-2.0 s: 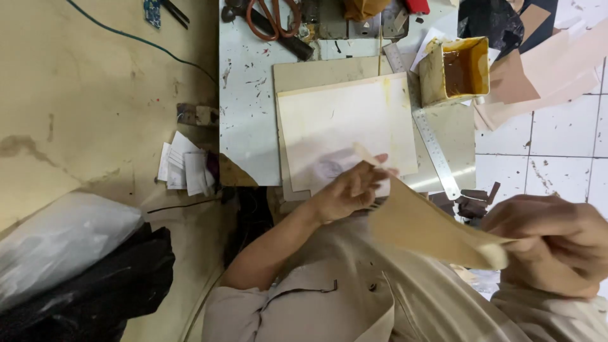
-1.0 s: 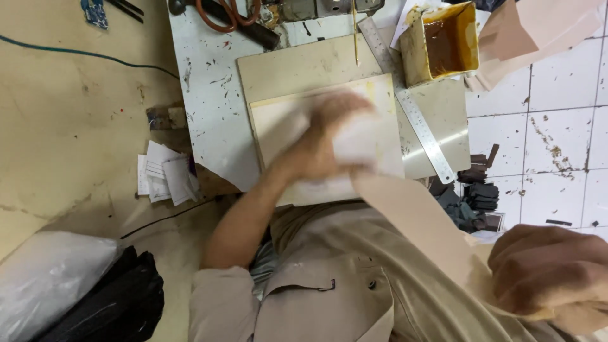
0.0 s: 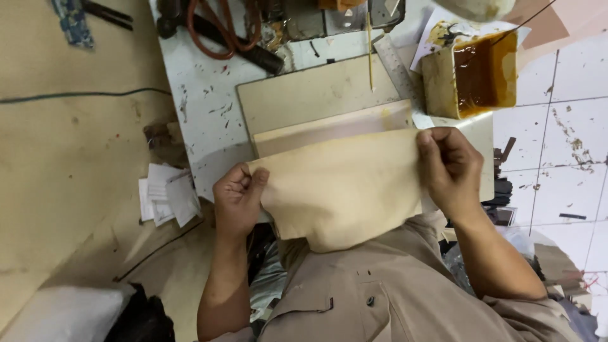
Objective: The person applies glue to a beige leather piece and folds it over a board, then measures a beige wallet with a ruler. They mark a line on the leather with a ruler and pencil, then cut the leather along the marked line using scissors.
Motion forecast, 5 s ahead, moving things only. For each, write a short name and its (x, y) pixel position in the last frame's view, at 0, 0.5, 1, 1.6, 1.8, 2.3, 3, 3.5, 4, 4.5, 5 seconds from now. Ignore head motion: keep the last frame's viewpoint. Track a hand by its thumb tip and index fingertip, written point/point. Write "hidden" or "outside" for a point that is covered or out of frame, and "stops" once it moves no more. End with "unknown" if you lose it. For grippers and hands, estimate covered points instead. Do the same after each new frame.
beige fabric lining sheet: (340, 188) (334, 164) (333, 159) (337, 150) (336, 149) (334, 162) (330, 177) (331, 170) (333, 162) (334, 150) (329, 150)
left hand: (260, 172)/(260, 183) (258, 149)/(259, 167) (260, 141)/(258, 162) (265, 141)/(249, 164) (265, 141)/(254, 162) (264, 143)/(256, 163) (263, 143)/(252, 163) (263, 143)/(248, 164) (263, 145)/(253, 165) (266, 146)/(255, 167) (267, 142)/(254, 164)
right hand: (428, 133)/(422, 137) (406, 110)/(412, 116) (407, 111)/(411, 114) (408, 96)/(415, 92) (409, 96)/(411, 94) (408, 127)/(414, 126) (407, 141)/(410, 134) (406, 134)/(406, 120) (417, 142)/(415, 121) (390, 130)/(392, 105) (373, 126)/(371, 99)

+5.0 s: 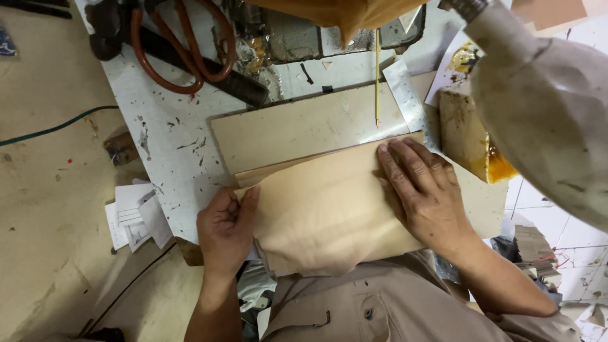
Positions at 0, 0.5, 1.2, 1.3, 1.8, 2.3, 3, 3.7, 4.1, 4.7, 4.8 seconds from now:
beige fabric lining sheet: (328, 207) (324, 212) (311, 219) (309, 221) (294, 239) (296, 241) (293, 241) (319, 233) (323, 222) (358, 269) (365, 291)
beige leather panel with white backing: (257, 175) (257, 175) (257, 175) (257, 175) hidden hidden hidden hidden hidden (417, 272) (417, 283)
left hand: (254, 191)/(240, 222) (254, 195)/(235, 227) (251, 191)/(241, 218) (249, 192)/(238, 221) (246, 193)/(235, 218) (246, 192)/(241, 209) (238, 206)/(238, 215) (257, 211)/(242, 193) (271, 203)/(259, 185) (303, 247)/(299, 232) (306, 280)/(305, 268)
right hand: (380, 176)/(379, 148) (374, 177)/(371, 151) (330, 188)/(322, 162) (324, 191)/(315, 164) (286, 207)/(269, 179) (275, 214)/(256, 182) (268, 217)/(245, 187) (267, 235)/(256, 183) (309, 215)/(319, 160) (359, 216)/(359, 194) (364, 247)/(365, 232)

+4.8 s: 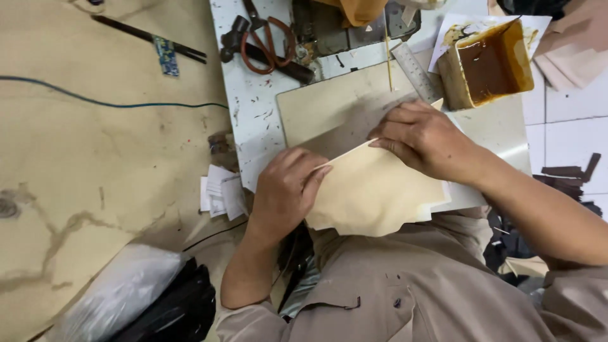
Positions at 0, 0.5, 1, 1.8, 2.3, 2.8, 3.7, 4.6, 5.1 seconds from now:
beige fabric lining sheet: (375, 185) (375, 213) (308, 193) hidden hidden hidden hidden (399, 176) (398, 217)
beige leather panel with white backing: (432, 206) (437, 232) (291, 197) (337, 158) (341, 161) (338, 160) (348, 143) (363, 149) (376, 201)
left hand: (329, 169)/(329, 163) (328, 201)/(332, 194) (275, 226)/(268, 220) (355, 236)/(354, 227) (329, 245)/(320, 241) (324, 239)/(319, 235) (371, 206)/(369, 199) (389, 182)/(388, 177) (329, 229)/(326, 217)
right hand: (372, 146)/(374, 138) (375, 178)/(383, 182) (346, 168)/(345, 160) (371, 223)/(363, 205) (351, 235)/(341, 210) (333, 249)/(320, 222) (425, 182)/(425, 159) (407, 172)/(400, 171) (420, 173)/(412, 173)

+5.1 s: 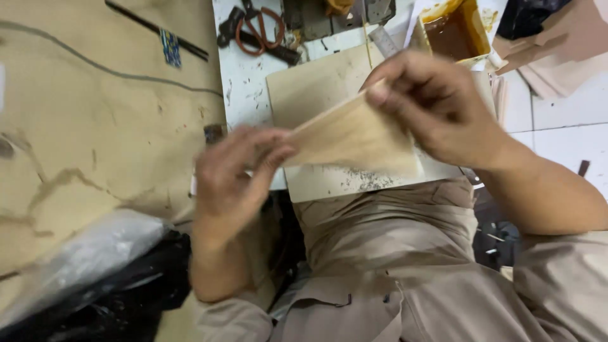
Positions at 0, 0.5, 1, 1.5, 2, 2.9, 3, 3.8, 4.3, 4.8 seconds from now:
beige fabric lining sheet: (356, 138) (336, 143) (326, 146) (327, 148) (307, 113) (296, 66) (293, 68) (321, 133) (329, 139) (329, 140)
beige leather panel with white backing: (333, 112) (299, 173) (285, 199) (357, 203) (338, 166) (314, 154) (314, 154) (340, 194) (398, 155) (398, 152)
right hand: (374, 93)/(368, 96) (388, 111)/(383, 96) (361, 198)/(356, 191) (367, 192)/(371, 187) (350, 54)/(350, 51) unknown

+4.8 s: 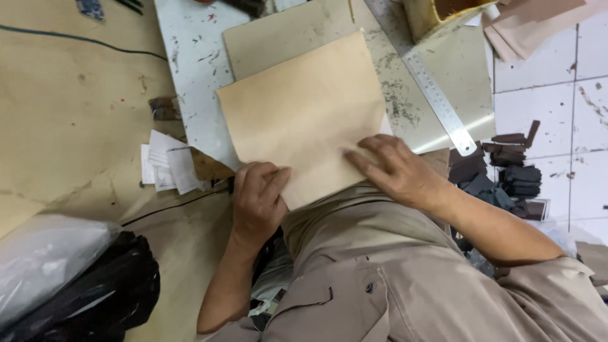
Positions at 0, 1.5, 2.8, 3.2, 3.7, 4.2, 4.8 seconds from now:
beige fabric lining sheet: (306, 116) (310, 109) (294, 74) (302, 84) (306, 111) (309, 110) (306, 122)
beige leather panel with white backing: (386, 126) (376, 137) (376, 163) stops
left hand: (278, 177)/(288, 169) (281, 186)/(292, 173) (245, 82)/(253, 83) (262, 133)/(265, 124) (295, 191)/(303, 181) (299, 197)/(309, 186) (308, 236)/(319, 211)
right hand: (361, 173)/(353, 154) (382, 148)/(385, 131) (336, 39)/(340, 40) (381, 47)/(380, 60) (399, 126)/(386, 125) (405, 130)/(392, 131) (408, 128)/(400, 129)

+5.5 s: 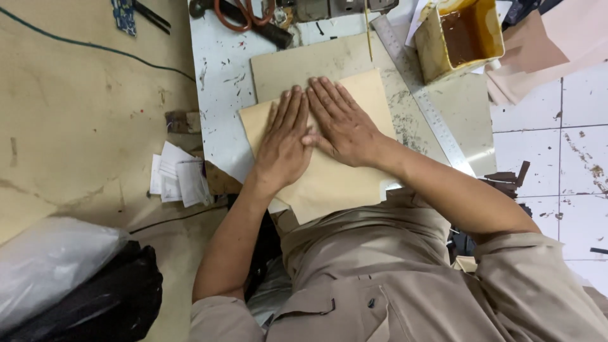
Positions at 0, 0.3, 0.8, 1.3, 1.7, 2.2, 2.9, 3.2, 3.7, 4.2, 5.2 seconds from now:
beige fabric lining sheet: (323, 152) (323, 152) (326, 144) (325, 145) (315, 141) (312, 147) (301, 149) (298, 151) (289, 150) (289, 150) (311, 143)
beige leather panel with white backing: (387, 188) (387, 188) (385, 188) (380, 193) (285, 201) (285, 201) (285, 201) (285, 201) (285, 201) (285, 201) (293, 196)
left hand: (314, 129)/(304, 96) (285, 127)/(271, 99) (274, 102)/(269, 106) (291, 78)/(285, 75) (245, 155)/(247, 169) (262, 166)/(259, 171) (263, 169)/(253, 168) (261, 173)/(250, 164) (251, 187)/(237, 181) (224, 191)/(222, 188) (309, 72)/(304, 81)
right hand: (300, 143)/(308, 91) (347, 118)/(365, 67) (378, 121)/(383, 78) (340, 107)/(325, 75) (315, 122)/(297, 89) (304, 130)/(286, 101) (288, 150)/(266, 123) (287, 150)/(266, 124) (286, 151)/(263, 126) (277, 196)/(248, 176) (289, 200)/(258, 176)

